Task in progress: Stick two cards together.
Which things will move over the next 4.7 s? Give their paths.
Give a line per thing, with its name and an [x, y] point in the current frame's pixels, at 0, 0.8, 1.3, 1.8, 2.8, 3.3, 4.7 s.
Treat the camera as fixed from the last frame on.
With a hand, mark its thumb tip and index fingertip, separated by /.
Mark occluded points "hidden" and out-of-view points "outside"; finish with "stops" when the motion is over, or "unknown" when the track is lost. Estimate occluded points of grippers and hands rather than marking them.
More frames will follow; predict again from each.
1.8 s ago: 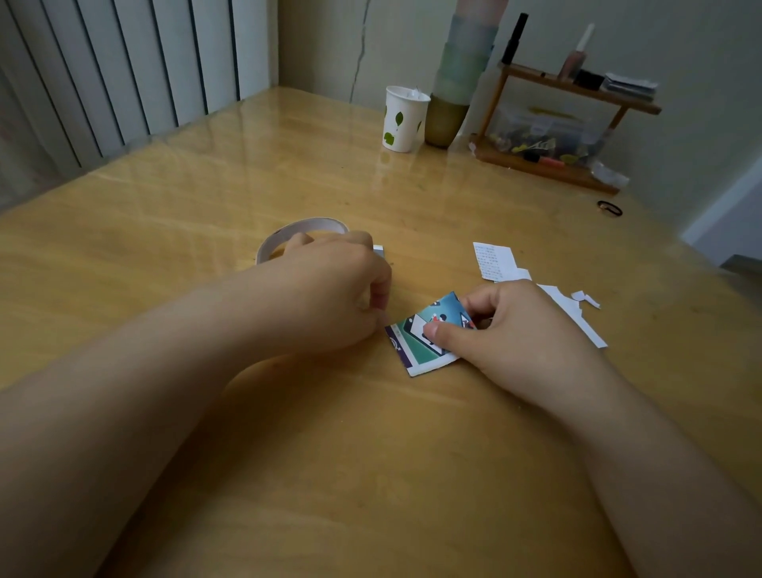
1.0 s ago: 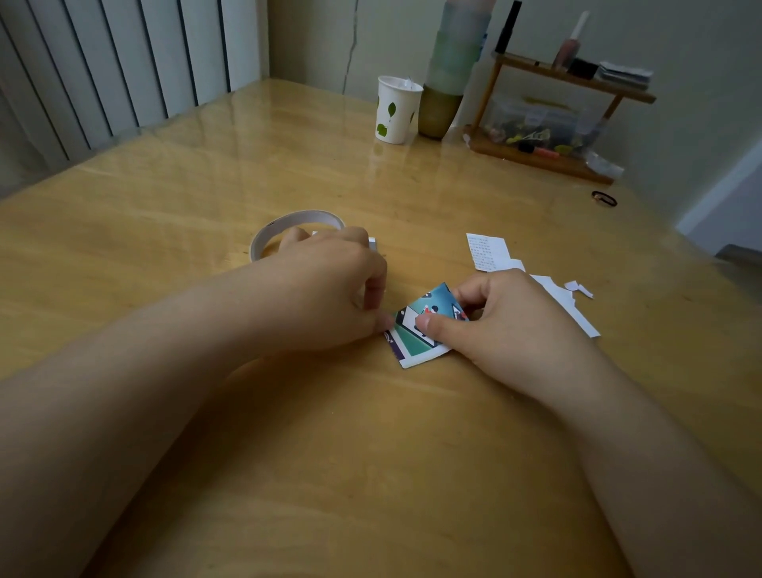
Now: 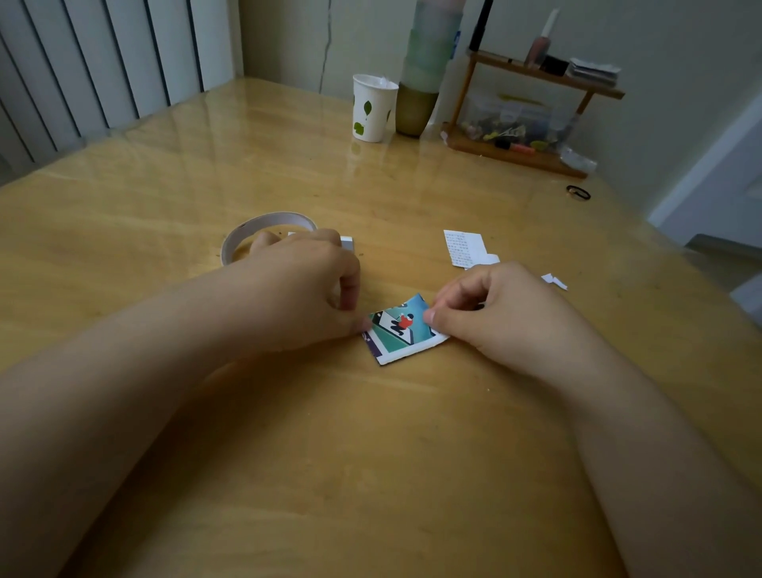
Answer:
teal cartoon card: [404, 331] [403, 331] [397, 335] [399, 329] [428, 257] [429, 236] [434, 207]
white tape roll: [269, 237] [270, 237] [271, 236] [274, 240] [309, 145] hidden hidden
left hand: [382, 312]/[356, 303] [381, 314]/[353, 304] [383, 312]/[354, 303] [400, 339]/[366, 301] [387, 248]/[431, 200] [422, 211]/[383, 249] [410, 204]/[391, 243]
right hand: [421, 310]/[427, 322] [419, 315]/[432, 328] [376, 313]/[392, 303] [389, 351]/[403, 305] [433, 260]/[437, 242] [433, 206]/[421, 242] [417, 202]/[410, 221]

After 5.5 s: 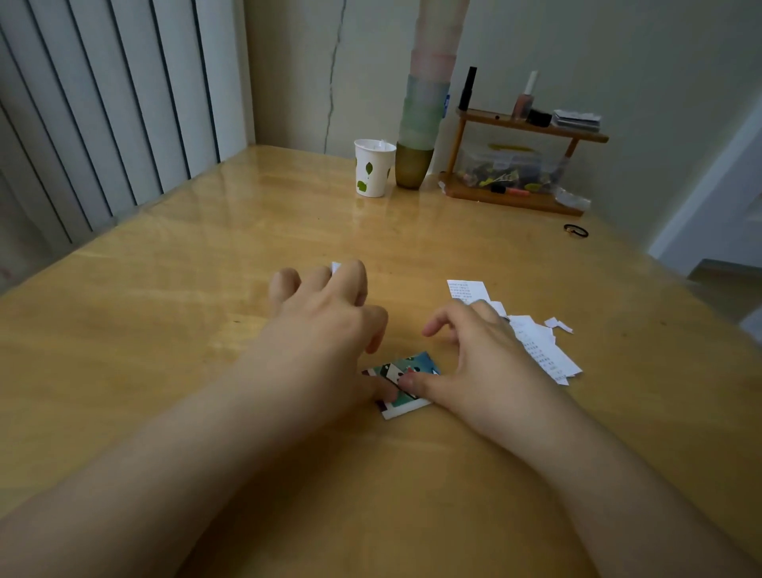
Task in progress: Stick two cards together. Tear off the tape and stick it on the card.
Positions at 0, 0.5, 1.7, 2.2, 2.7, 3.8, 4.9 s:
teal cartoon card: [402, 384] [398, 389] [396, 346] [350, 332] stops
white tape roll: hidden hidden hidden [345, 272] [411, 301] [405, 277] [413, 323]
left hand: [410, 382]/[381, 331] [398, 402]/[371, 355] [323, 245]/[352, 246] [349, 287]/[373, 254] [408, 313]/[412, 318] [413, 294]/[428, 326] [423, 298]/[417, 334]
right hand: [390, 371]/[414, 339] [375, 375]/[393, 388] [414, 327]/[428, 314] [386, 277]/[377, 219] [441, 285]/[417, 255] [411, 297]/[428, 227] [416, 290]/[407, 295]

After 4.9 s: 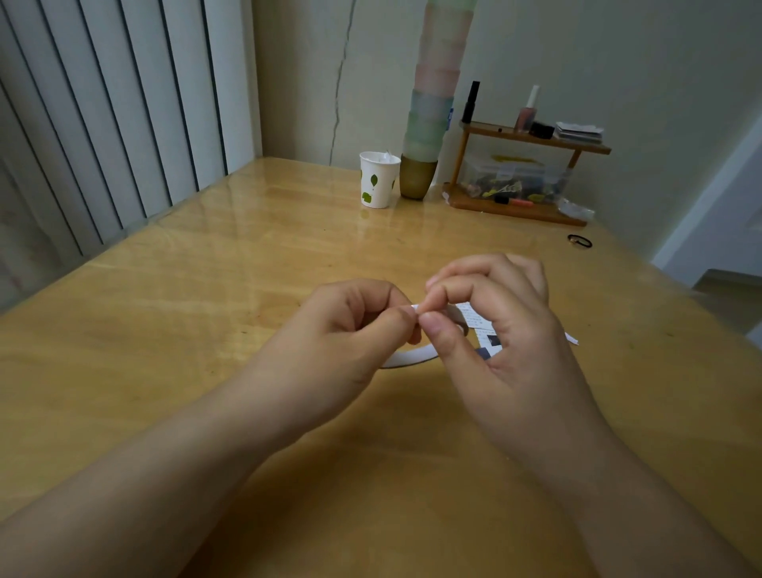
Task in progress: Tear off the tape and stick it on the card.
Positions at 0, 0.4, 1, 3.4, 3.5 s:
white tape roll: [419, 336] [394, 307] [413, 321] [436, 364] hidden
small piece of double-sided tape: hidden hidden [452, 251] [462, 282] [460, 284]
left hand: [429, 311]/[423, 347] [380, 270]/[390, 303] [392, 297]/[439, 273] [420, 347]/[481, 310] unknown
right hand: [422, 304]/[413, 309] [405, 381]/[397, 391] [541, 283]/[444, 253] [473, 285]/[471, 285] [471, 290]/[469, 287]

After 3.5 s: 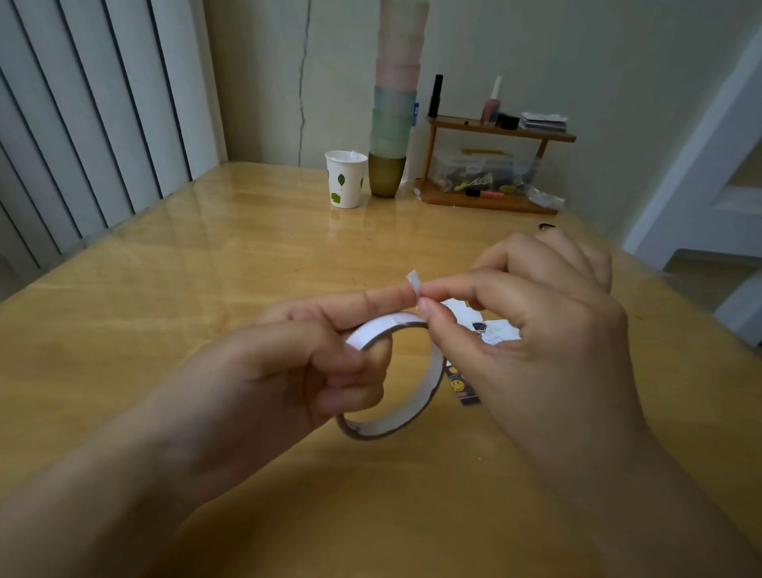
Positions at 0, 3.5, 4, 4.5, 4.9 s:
small piece of double-sided tape: [414, 284] [426, 285] [427, 293] [429, 299] [433, 299]
white tape backing scrap: hidden hidden [491, 263] [533, 323] [528, 326]
right hand: [425, 289]/[425, 286] [433, 293]/[430, 296] [496, 253]/[490, 268] [535, 315]/[537, 326] [545, 326]/[541, 332]

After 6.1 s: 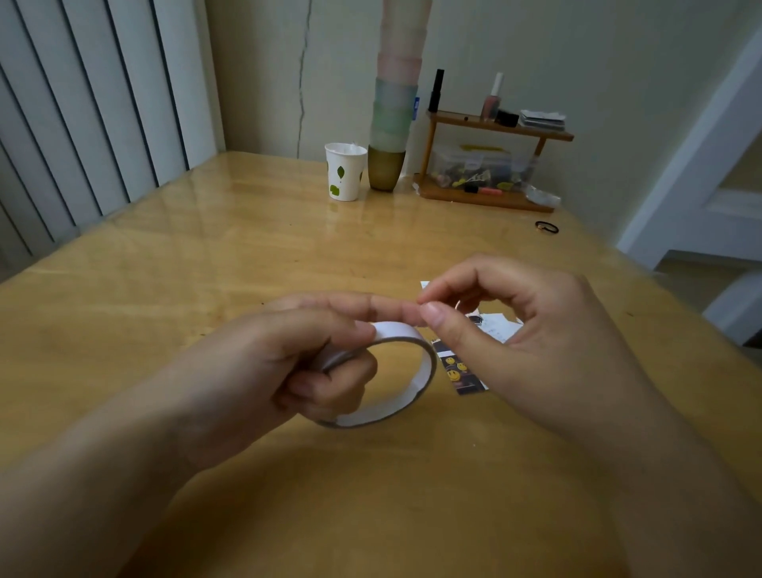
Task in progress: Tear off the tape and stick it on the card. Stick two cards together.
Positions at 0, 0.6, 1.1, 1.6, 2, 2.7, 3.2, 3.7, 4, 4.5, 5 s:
white tape roll: [376, 374] [352, 342] [359, 337] [353, 314] [289, 287] [303, 315] [332, 313] [333, 324] [333, 326] stops
small piece of double-sided tape: [442, 285] [475, 232] [464, 241] [455, 247] [432, 300] [390, 393] [397, 388] hidden hidden hidden hidden
dark and white pumpkin card: [461, 371] [461, 371] [467, 363] [458, 370] [389, 388] [382, 411] [387, 413] [388, 412] [391, 408] stops
left hand: [372, 346]/[443, 332] [344, 319]/[404, 252] [357, 321]/[412, 271] [365, 302]/[411, 269] [380, 351]/[376, 342] [382, 388]/[372, 374] [380, 387]/[404, 388] [378, 388]/[408, 383] [378, 387]/[408, 386] [376, 391]/[404, 388] [372, 386]/[400, 394]
right hand: [419, 311]/[413, 311] [534, 198]/[466, 226] [458, 379]/[437, 270] [450, 324]/[445, 232] [400, 343]/[407, 276] [398, 383]/[381, 403] [416, 374]/[385, 396] [424, 373]/[381, 391] [438, 364]/[382, 355] [433, 370]/[383, 382] [505, 330]/[507, 317]

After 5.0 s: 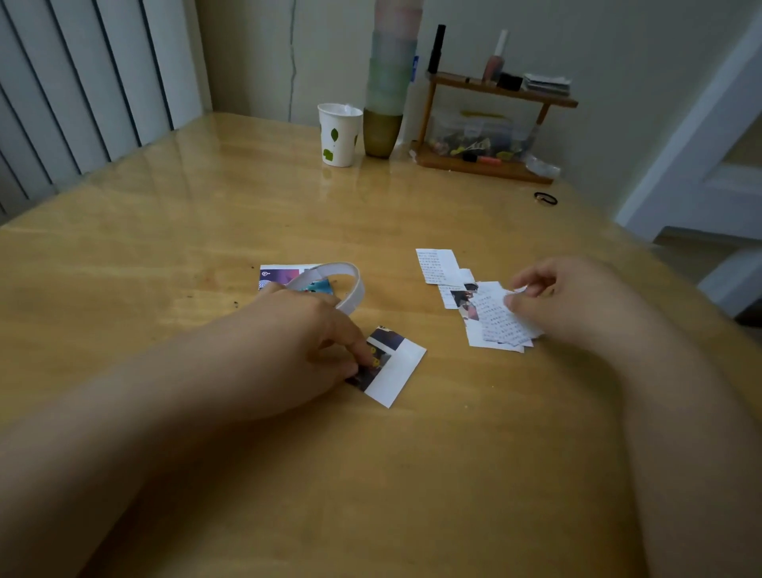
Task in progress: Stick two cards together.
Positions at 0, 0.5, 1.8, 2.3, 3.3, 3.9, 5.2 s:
white tape roll: [324, 292] [323, 292] [282, 263] [283, 270] [284, 272] [294, 278] [297, 281]
dark and white pumpkin card: [387, 367] [389, 366] [350, 384] [350, 384] hidden hidden hidden
white card with printed text: [504, 313] [500, 304] [408, 335] [382, 354] [383, 359] stops
left hand: [364, 348]/[393, 356] [368, 350]/[392, 363] [336, 322]/[339, 326] [338, 326]/[336, 329] [339, 332]/[332, 332] [369, 358]/[331, 347] [370, 366]/[330, 353]
right hand: [500, 297]/[502, 284] [478, 327]/[512, 304] [404, 301]/[398, 320] [371, 316]/[386, 339] [368, 322]/[386, 347] [368, 324]/[386, 346] [395, 317]/[411, 334]

